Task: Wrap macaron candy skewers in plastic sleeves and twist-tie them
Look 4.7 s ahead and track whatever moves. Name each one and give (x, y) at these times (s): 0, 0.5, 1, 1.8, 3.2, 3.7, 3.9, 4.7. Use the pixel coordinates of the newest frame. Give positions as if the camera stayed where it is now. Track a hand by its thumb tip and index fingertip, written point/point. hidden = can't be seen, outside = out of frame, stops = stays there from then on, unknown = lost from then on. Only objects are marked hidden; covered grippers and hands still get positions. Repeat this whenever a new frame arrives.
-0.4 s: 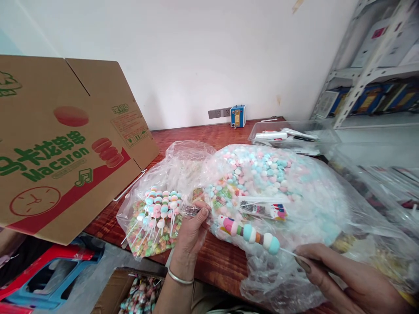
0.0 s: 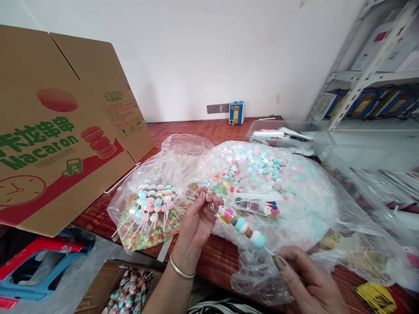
pastel macaron candy skewer: (244, 227) (238, 230) (236, 233) (241, 226) (245, 225) (250, 225) stops
printed clear plastic sleeve: (209, 204) (213, 202) (215, 204) (222, 206) (229, 203) (234, 201) (229, 200) (233, 199)
left hand: (207, 193)/(205, 191) (212, 185)/(213, 188) (217, 186)/(214, 194) (227, 189)/(228, 192) (227, 191)/(232, 192) (241, 199)/(249, 200) (235, 191)/(236, 188) (241, 196)/(243, 197)
right hand: (277, 263)/(276, 265) (262, 263)/(254, 275) (263, 272)/(251, 261) (262, 261)/(253, 246) (265, 264)/(258, 249) (268, 257)/(258, 250) (265, 253)/(257, 254) (267, 243)/(257, 256)

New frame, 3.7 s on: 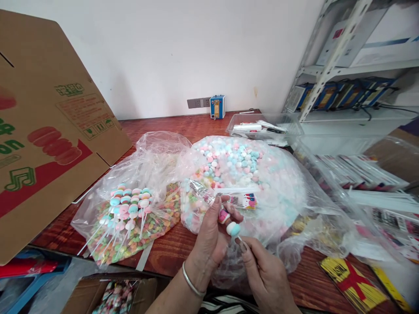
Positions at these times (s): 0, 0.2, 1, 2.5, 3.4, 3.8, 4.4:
pastel macaron candy skewer: (227, 221) (224, 220) (226, 218) (229, 219) (237, 215) (232, 216) (231, 213)
printed clear plastic sleeve: (209, 199) (204, 199) (209, 197) (217, 199) (224, 194) (222, 193) (232, 190)
left hand: (216, 196)/(225, 196) (209, 189)/(212, 185) (216, 193)/(219, 193) (218, 196)/(224, 195) (238, 214)/(229, 190) (223, 196)/(230, 192) (235, 207)/(238, 200)
right hand: (243, 250)/(234, 244) (240, 247)/(234, 249) (241, 237)/(234, 250) (245, 236)/(238, 249) (251, 235)/(246, 246) (246, 237)/(239, 249) (251, 230)/(247, 228)

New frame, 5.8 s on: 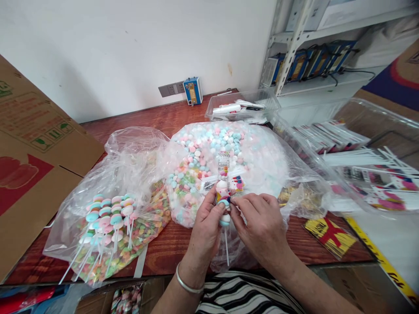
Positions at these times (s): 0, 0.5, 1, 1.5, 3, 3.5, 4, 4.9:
pastel macaron candy skewer: (224, 206) (224, 206) (225, 206) (225, 205) (223, 201) (212, 196) (201, 205) (207, 204)
printed clear plastic sleeve: (223, 179) (224, 180) (225, 181) (230, 181) (231, 183) (202, 177) (184, 187) (191, 192)
left hand: (225, 202)/(221, 183) (227, 202)/(225, 186) (228, 203)/(226, 183) (225, 201)/(221, 183) (229, 206)/(226, 186) (215, 195)/(207, 186) (183, 177)/(190, 169) (182, 176)/(188, 175)
right hand: (233, 203)/(231, 204) (232, 203)/(231, 208) (234, 202)/(233, 210) (233, 207)/(231, 211) (233, 204)/(228, 205) (225, 224)/(225, 221) (228, 224)/(224, 238) (232, 228)/(225, 216)

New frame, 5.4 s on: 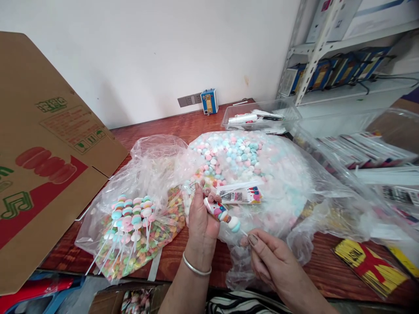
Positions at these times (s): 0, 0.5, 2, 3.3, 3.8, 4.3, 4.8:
pastel macaron candy skewer: (225, 216) (223, 213) (226, 210) (228, 205) (229, 207) (231, 207) (231, 217)
printed clear plastic sleeve: (209, 201) (208, 201) (209, 198) (217, 191) (219, 196) (223, 194) (225, 209)
left hand: (197, 184)/(203, 182) (204, 185)/(212, 189) (208, 181)/(210, 176) (216, 187)/(219, 180) (221, 188)/(229, 196) (234, 195)/(240, 203) (219, 180)/(219, 175)
right hand: (249, 234)/(244, 247) (245, 241)/(241, 236) (247, 230)/(245, 242) (251, 226)/(247, 239) (245, 230)/(243, 240) (246, 233)/(244, 243) (244, 240)/(247, 256)

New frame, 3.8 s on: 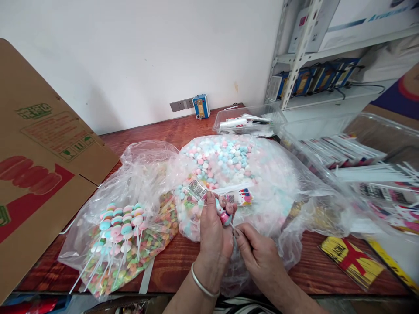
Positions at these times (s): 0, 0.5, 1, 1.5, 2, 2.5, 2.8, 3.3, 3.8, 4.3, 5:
pastel macaron candy skewer: (219, 211) (222, 211) (222, 221) (222, 207) (228, 210) (233, 209) (232, 205) (241, 215) (269, 218) (270, 218) (277, 221)
printed clear plastic sleeve: (209, 201) (214, 198) (215, 212) (215, 198) (219, 202) (229, 199) (227, 198) (237, 202) (268, 211) (270, 212) (276, 215)
left hand: (211, 192)/(219, 200) (224, 198)/(229, 206) (209, 184)/(209, 180) (222, 197)/(226, 192) (234, 210)/(245, 209) (241, 218)/(245, 215) (243, 216)/(244, 215) (249, 230)/(246, 229) (283, 234)/(281, 226) (278, 236)/(278, 234) (288, 240)/(286, 243)
right hand: (236, 233)/(235, 243) (236, 235)/(235, 246) (235, 243)/(239, 259) (236, 230)/(232, 239) (240, 224)/(237, 228) (248, 226)/(245, 237) (244, 224)/(241, 232) (260, 249)/(264, 265) (301, 244)/(293, 244) (312, 256)/(310, 264) (314, 266)/(308, 269)

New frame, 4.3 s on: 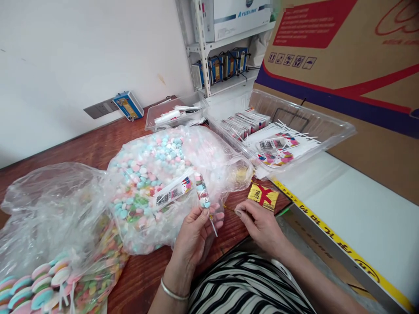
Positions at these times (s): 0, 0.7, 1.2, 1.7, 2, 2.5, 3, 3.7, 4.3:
pastel macaron candy skewer: (204, 197) (208, 197) (202, 197) (192, 193) (185, 193) (202, 191) (194, 190) (188, 189) (182, 227)
printed clear plastic sleeve: (202, 192) (206, 192) (200, 191) (190, 188) (183, 187) (205, 187) (196, 184) (189, 183) (181, 231)
gold twist tie: (228, 209) (222, 210) (212, 215) (205, 213) (202, 207) (192, 199) (191, 205) (188, 204) (192, 201)
left hand: (211, 209)/(213, 207) (216, 209)/(218, 211) (208, 207)/(212, 208) (200, 206)/(205, 206) (192, 203)/(196, 202) (189, 209)/(196, 204) (190, 204)/(194, 204) (184, 209)/(189, 204) (168, 228)/(180, 223)
right hand: (239, 210)/(239, 217) (241, 217)/(239, 221) (238, 217)/(235, 219) (216, 218)/(214, 222) (215, 214)/(215, 220) (199, 208)/(199, 213) (195, 206)/(196, 211) (193, 204)/(190, 207) (196, 203)/(198, 210)

